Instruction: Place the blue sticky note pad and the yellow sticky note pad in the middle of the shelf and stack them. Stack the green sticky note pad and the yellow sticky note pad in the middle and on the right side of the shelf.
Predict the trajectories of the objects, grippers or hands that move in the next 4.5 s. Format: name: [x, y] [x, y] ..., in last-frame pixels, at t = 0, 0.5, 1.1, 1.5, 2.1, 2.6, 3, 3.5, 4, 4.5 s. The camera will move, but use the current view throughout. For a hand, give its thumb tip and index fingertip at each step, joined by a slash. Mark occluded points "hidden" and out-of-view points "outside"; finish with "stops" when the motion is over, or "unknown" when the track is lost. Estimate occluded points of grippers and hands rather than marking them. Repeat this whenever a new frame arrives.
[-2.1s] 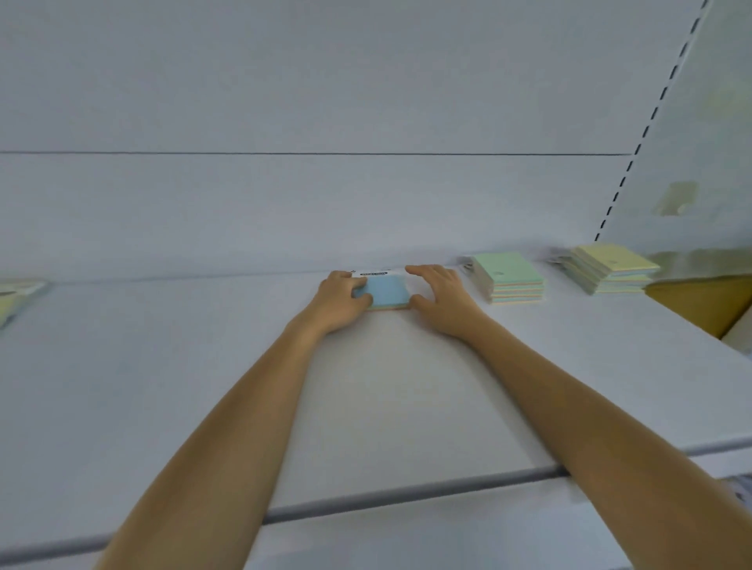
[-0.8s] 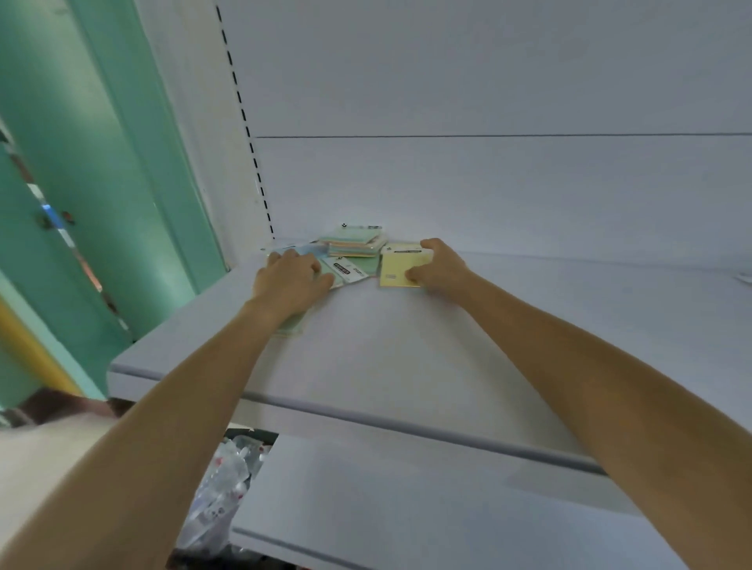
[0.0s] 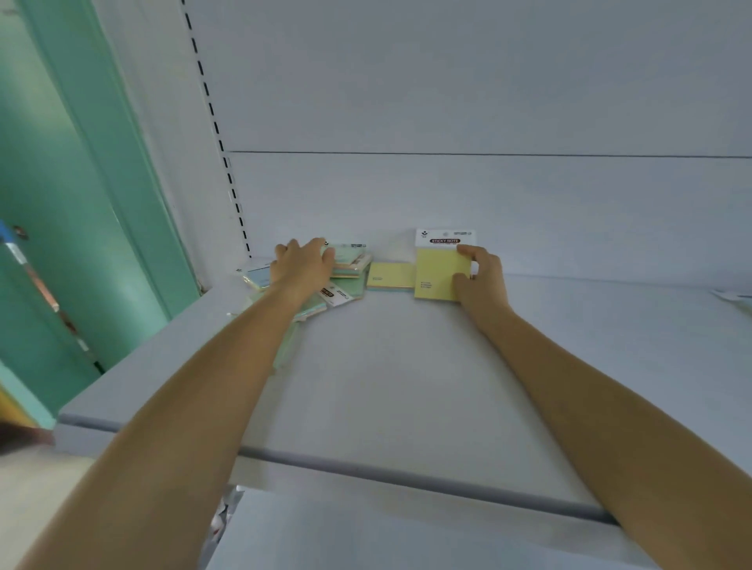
yellow sticky note pad: [441, 269] [439, 269] [469, 274] [658, 301] outside outside outside outside outside outside
green sticky note pad: [345, 253] [346, 257] [398, 279] [536, 276] outside outside outside outside outside outside
left hand: [326, 253]/[320, 252] [340, 273]/[329, 234] [384, 264]/[399, 245] [520, 266]/[522, 241] outside outside outside outside outside outside/[733, 278]
right hand: [465, 276]/[460, 246] [464, 278]/[452, 250] [507, 280]/[489, 250] [727, 312]/[696, 271] outside outside outside outside outside outside

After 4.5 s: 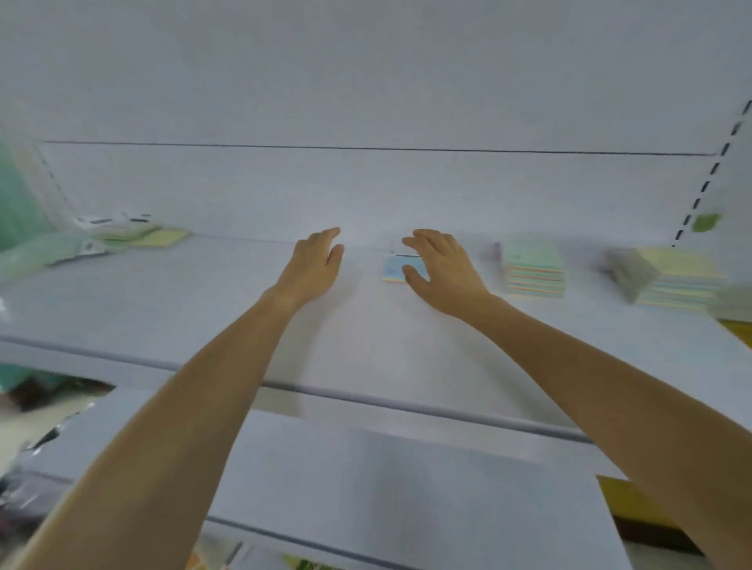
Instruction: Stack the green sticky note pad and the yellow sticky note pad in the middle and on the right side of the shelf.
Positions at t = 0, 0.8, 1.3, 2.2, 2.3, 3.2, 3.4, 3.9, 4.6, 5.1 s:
yellow sticky note pad: [160, 237] [160, 237] [151, 236] [164, 242] [166, 238] [294, 269] [370, 289] [560, 314] [734, 229] [696, 253]
green sticky note pad: [53, 248] [53, 248] [65, 247] [63, 253] [64, 256] [220, 245] [296, 254] [451, 247] [547, 245] [548, 247]
left hand: [328, 248]/[324, 231] outside [46, 247]/[54, 247] [51, 256]/[71, 227] [49, 252]/[77, 233] [210, 252]/[224, 223] [285, 262]/[297, 231] [434, 256]/[439, 224] [531, 245]/[527, 232] [534, 247]/[532, 250]
right hand: [400, 267]/[401, 242] [135, 245]/[145, 234] [154, 240]/[165, 240] [172, 240]/[175, 224] [181, 233]/[178, 219] [321, 296]/[330, 256] [405, 318]/[410, 275] [604, 340]/[593, 291] outside [715, 248]/[699, 259]

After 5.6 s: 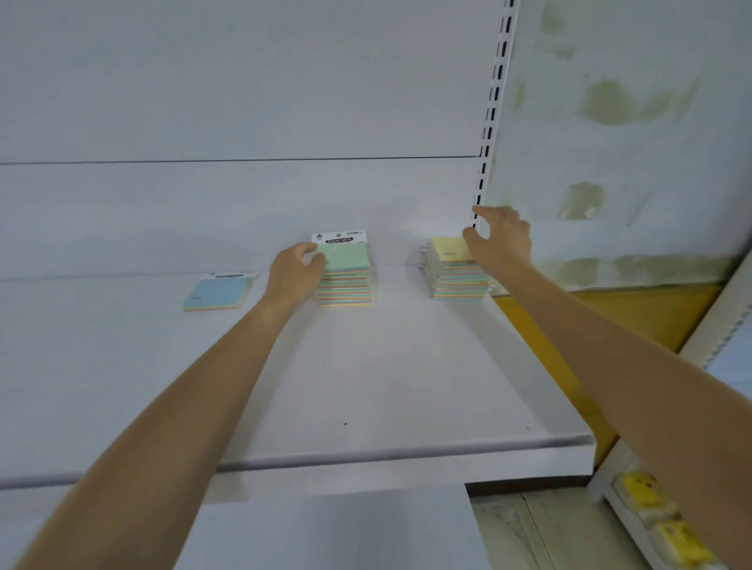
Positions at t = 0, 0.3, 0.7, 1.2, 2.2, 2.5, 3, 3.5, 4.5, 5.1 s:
green sticky note pad: [344, 254] [325, 255] [325, 255] [325, 255] [325, 255] [325, 255] [325, 255] [325, 255] hidden hidden
green sticky note pad: outside outside outside outside outside outside outside [15, 300] [264, 231] [322, 236]
green sticky note pad: outside outside outside outside outside outside outside [123, 317] [349, 239] [350, 264]
left hand: [315, 255]/[312, 246] [234, 270]/[232, 256] outside outside outside outside outside outside/[8, 267] [246, 235]/[244, 211] [316, 242]/[309, 236]
right hand: [463, 228]/[464, 210] [328, 244]/[325, 216] outside outside outside outside outside [123, 322]/[135, 286] [362, 232]/[360, 212] [370, 245]/[362, 240]

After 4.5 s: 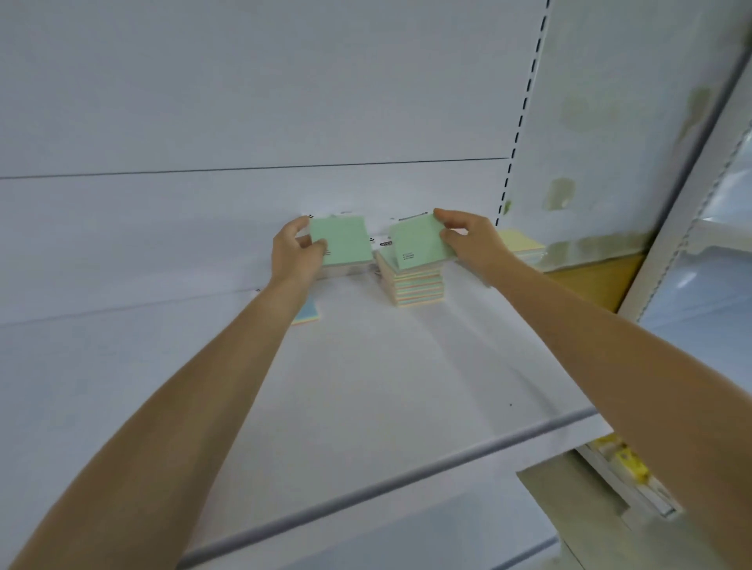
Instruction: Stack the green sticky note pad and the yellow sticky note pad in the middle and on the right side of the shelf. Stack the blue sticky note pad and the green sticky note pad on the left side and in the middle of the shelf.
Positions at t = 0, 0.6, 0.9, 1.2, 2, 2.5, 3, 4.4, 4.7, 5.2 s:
green sticky note pad: [340, 239] [405, 239] [415, 244] [407, 247] stops
green sticky note pad: [419, 240] [413, 264] hidden hidden hidden hidden hidden hidden hidden hidden
blue sticky note pad: outside outside outside outside outside outside outside outside outside [106, 345]
blue sticky note pad: hidden hidden hidden hidden outside outside outside outside outside [255, 323]
left hand: [321, 245]/[307, 220] [390, 245]/[391, 240] [403, 243]/[396, 249] [343, 254]/[327, 252] outside outside outside outside outside [59, 369]/[75, 322]
right hand: [442, 231]/[430, 214] [434, 244]/[421, 240] [439, 237]/[427, 235] [415, 226]/[409, 216] outside outside outside outside outside [297, 337]/[285, 299]

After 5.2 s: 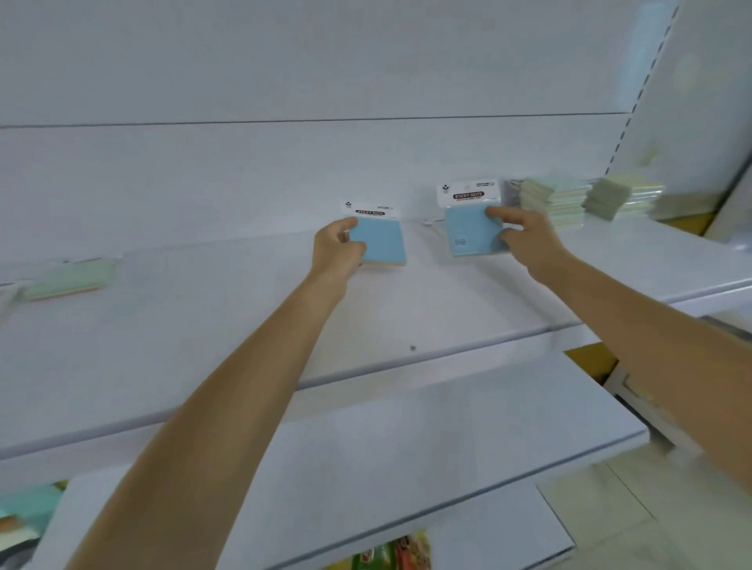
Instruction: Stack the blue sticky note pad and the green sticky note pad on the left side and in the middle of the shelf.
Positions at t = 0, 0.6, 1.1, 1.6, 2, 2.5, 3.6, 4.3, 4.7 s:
blue sticky note pad: [376, 237] [411, 209] [429, 205] [464, 213] stops
blue sticky note pad: [475, 226] [473, 213] [458, 220] [465, 232] hidden hidden hidden hidden hidden
blue sticky note pad: outside outside outside outside outside outside outside outside [51, 290]
green sticky note pad: [71, 279] [71, 279] [71, 279] [71, 279] [71, 279] [71, 279] [60, 278] [100, 258] [184, 255]
left hand: [360, 248]/[355, 221] [395, 218]/[384, 199] [421, 213]/[405, 198] [454, 220]/[435, 211] [437, 215]/[420, 210] [203, 275]/[185, 270] outside outside [4, 299]/[31, 271]
right hand: [507, 235]/[490, 211] [503, 217]/[487, 201] [478, 220]/[464, 212] [494, 205]/[478, 205] [477, 205]/[465, 197] [316, 245]/[300, 228] [56, 275]/[76, 254] [118, 262]/[99, 241] [216, 262]/[200, 236]

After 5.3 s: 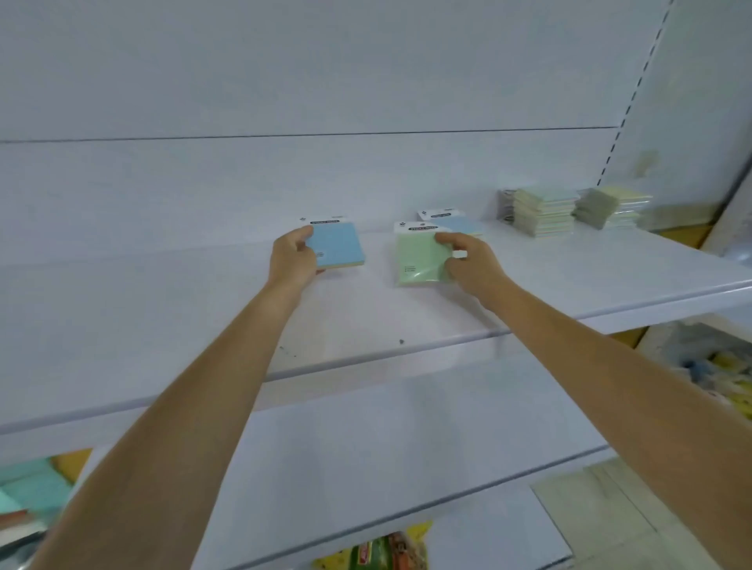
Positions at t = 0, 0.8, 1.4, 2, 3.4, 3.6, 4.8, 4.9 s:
blue sticky note pad: [335, 243] [458, 218] [468, 219] [465, 219] [457, 221] stops
green sticky note pad: [423, 256] [529, 202] [548, 180] [556, 184] stops
left hand: [309, 249]/[316, 227] [438, 215]/[434, 211] [465, 207]/[448, 200] [458, 219]/[443, 211] [458, 245]/[439, 218] [458, 238]/[438, 218] [451, 245]/[440, 223] [451, 244]/[440, 222]
right hand: [461, 264]/[442, 237] [556, 204]/[540, 181] [568, 175]/[553, 166] [558, 166]/[547, 152] [479, 239]/[469, 215] stops

